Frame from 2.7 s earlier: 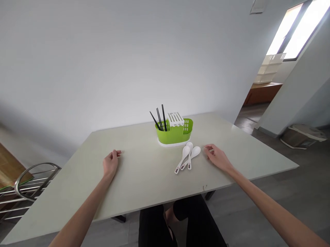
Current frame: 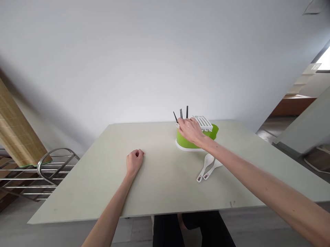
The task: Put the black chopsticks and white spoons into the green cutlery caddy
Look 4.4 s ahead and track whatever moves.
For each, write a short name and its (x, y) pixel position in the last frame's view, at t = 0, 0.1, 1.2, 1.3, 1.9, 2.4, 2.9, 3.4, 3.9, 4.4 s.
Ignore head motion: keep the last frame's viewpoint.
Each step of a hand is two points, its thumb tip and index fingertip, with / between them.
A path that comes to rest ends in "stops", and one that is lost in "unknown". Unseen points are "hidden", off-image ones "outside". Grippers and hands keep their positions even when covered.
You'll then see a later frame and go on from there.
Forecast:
white plastic spoon: (212, 169) (212, 169) (212, 169) (212, 169) (216, 168) (197, 114) (183, 129) (180, 125) stops
white plastic spoon: (205, 167) (205, 167) (205, 167) (205, 167) (205, 167) (205, 167) (205, 167) (205, 167) (205, 167) (198, 153)
right hand: (182, 125)/(179, 124) (182, 126)/(179, 124) (228, 158)/(228, 161) (224, 158)/(226, 162) (225, 154)/(226, 160) (209, 104)/(209, 106) (186, 125)/(187, 127) (193, 131)/(188, 130) (214, 151)/(213, 149) (206, 140)/(205, 143)

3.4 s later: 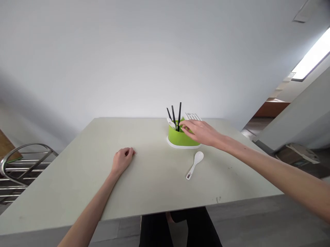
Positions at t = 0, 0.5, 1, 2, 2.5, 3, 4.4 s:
white plastic spoon: (194, 165) (194, 165) (189, 152) (178, 128) stops
green cutlery caddy: (187, 137) (187, 137) (187, 137) (187, 137) (187, 137) (187, 137) (200, 128)
right hand: (185, 129)/(180, 128) (203, 150)/(202, 148) (197, 139)/(196, 142) (181, 125)/(180, 126) (185, 129)/(181, 127) (206, 138)/(203, 129) (209, 136)/(209, 130)

